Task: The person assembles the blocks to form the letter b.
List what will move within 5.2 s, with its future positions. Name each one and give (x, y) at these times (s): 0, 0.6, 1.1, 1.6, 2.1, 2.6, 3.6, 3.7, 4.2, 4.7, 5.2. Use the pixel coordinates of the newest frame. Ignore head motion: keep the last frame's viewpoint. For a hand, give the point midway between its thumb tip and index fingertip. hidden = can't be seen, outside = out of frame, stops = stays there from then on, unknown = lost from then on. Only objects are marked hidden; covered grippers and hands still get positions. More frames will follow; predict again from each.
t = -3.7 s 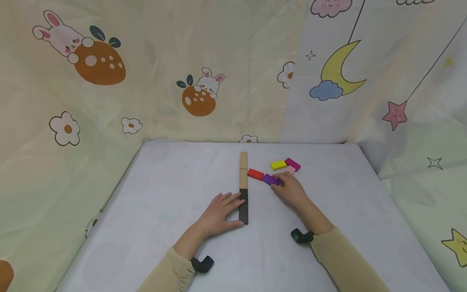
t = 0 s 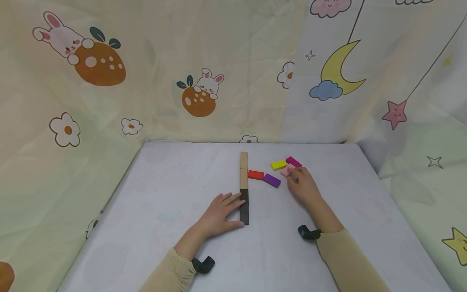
light pink block: (287, 170) (287, 172) (288, 173) (290, 175) (287, 186) (284, 193) stops
right hand: (289, 174) (292, 175) (291, 173) (292, 176) (289, 186) (286, 193) (285, 196) (285, 196) (284, 196) (289, 189) (304, 167)

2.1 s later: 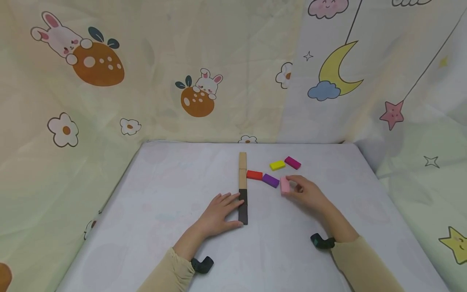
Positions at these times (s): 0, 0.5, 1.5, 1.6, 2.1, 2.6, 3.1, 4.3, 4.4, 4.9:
right hand: (287, 186) (285, 193) (283, 195) (283, 195) (283, 196) (288, 189) (302, 167) (297, 163) (296, 162) (293, 163)

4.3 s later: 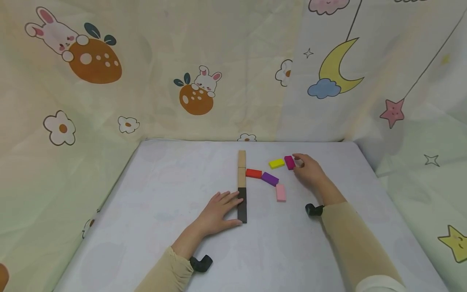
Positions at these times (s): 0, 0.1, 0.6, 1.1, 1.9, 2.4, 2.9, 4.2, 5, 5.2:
magenta block: (290, 162) (290, 162) (290, 162) (289, 162) (291, 170) (288, 183) (281, 197) (275, 209) stops
right hand: (297, 162) (295, 161) (293, 161) (294, 163) (294, 172) (292, 186) (286, 201) (279, 212) stops

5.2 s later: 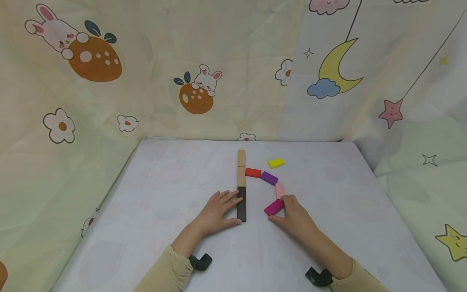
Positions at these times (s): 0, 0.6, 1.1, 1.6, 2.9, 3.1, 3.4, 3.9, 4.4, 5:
yellow block: (276, 163) (276, 163) (276, 163) (276, 163) (278, 162) (278, 163) (279, 164) (280, 171) (270, 190) (258, 212)
right hand: (277, 211) (277, 211) (291, 182) (289, 165) (283, 163) (283, 163) (285, 165) (287, 172) (276, 192) (263, 213)

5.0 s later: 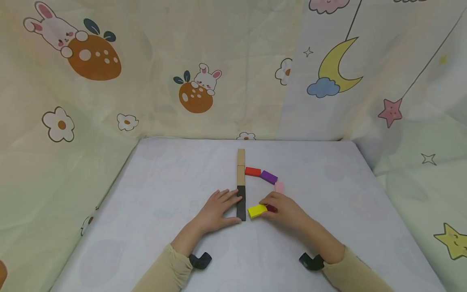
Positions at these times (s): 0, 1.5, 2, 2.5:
right hand: (262, 212) (261, 216) (261, 216) (273, 196)

